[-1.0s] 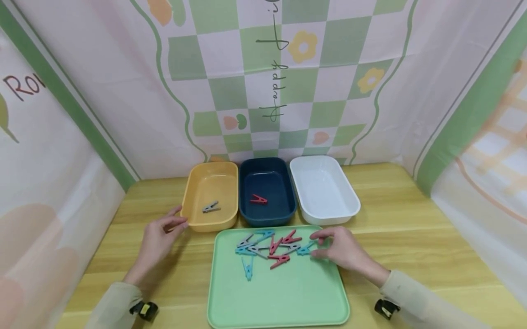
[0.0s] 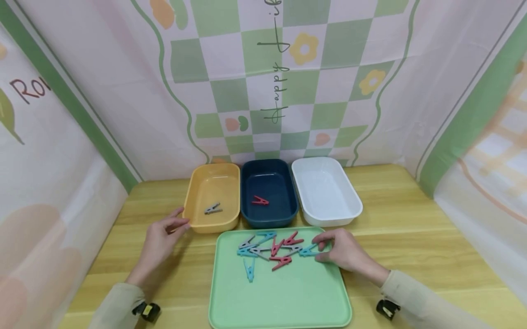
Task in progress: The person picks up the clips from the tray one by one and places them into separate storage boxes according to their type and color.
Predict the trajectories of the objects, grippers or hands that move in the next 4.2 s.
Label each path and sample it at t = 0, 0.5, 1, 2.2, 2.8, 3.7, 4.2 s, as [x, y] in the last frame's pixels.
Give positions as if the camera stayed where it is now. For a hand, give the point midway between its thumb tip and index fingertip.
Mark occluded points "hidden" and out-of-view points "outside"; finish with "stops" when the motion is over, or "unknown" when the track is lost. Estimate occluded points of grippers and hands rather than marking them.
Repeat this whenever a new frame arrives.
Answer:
light blue clothespin: [309, 251] [308, 249] [309, 240] [322, 202] [321, 189] [317, 180] [313, 182]
right hand: [325, 252] [324, 249] [326, 239] [339, 203] [338, 190] [333, 180] [329, 182]

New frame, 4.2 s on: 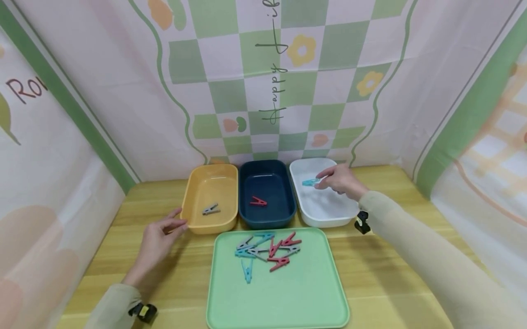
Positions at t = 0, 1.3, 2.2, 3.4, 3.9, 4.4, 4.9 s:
light blue clothespin: [311, 183] [317, 196] stops
right hand: [327, 182] [328, 184] [325, 217] [316, 249] [309, 256] [306, 260] [306, 262]

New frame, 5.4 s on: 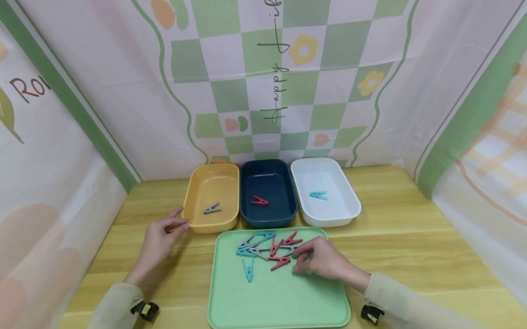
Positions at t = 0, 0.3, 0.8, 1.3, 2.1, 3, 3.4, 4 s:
red clothespin: [281, 262] [281, 262] [281, 262] [281, 261] [287, 261] [288, 250] [287, 241] [283, 216]
right hand: [303, 264] [303, 264] [299, 262] [298, 262] [303, 261] [306, 252] [306, 242] [303, 219]

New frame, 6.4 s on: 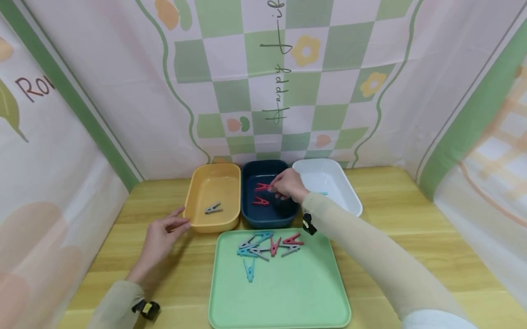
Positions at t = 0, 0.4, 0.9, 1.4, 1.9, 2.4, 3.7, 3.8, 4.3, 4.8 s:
right hand: [280, 188] [280, 187] [281, 188] [275, 191] [275, 206] [288, 225] [307, 255] [307, 255] [308, 254] [311, 254]

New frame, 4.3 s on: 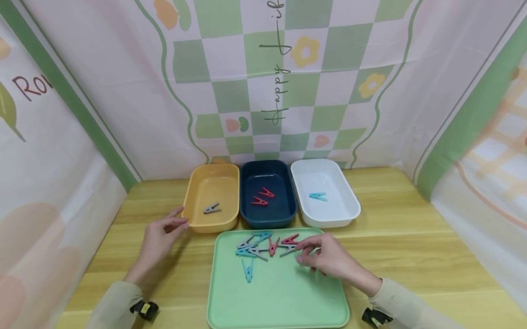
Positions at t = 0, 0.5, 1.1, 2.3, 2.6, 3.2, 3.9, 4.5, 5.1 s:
gray clothespin: [289, 249] [289, 249] [289, 249] [289, 249] [289, 249] [287, 251] [281, 241] [265, 223] [240, 205]
right hand: [307, 254] [310, 255] [309, 251] [305, 250] [305, 252] [305, 253] [300, 243] [286, 225] [260, 208]

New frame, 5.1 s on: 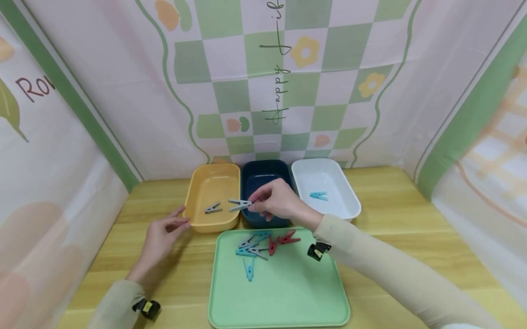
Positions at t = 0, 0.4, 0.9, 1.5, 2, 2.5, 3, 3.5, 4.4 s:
gray clothespin: [240, 205] [228, 198] [217, 193] [211, 192] stops
right hand: [260, 207] [248, 199] [234, 194] [228, 192] [226, 193] [223, 197] [222, 193] [227, 193] [272, 226]

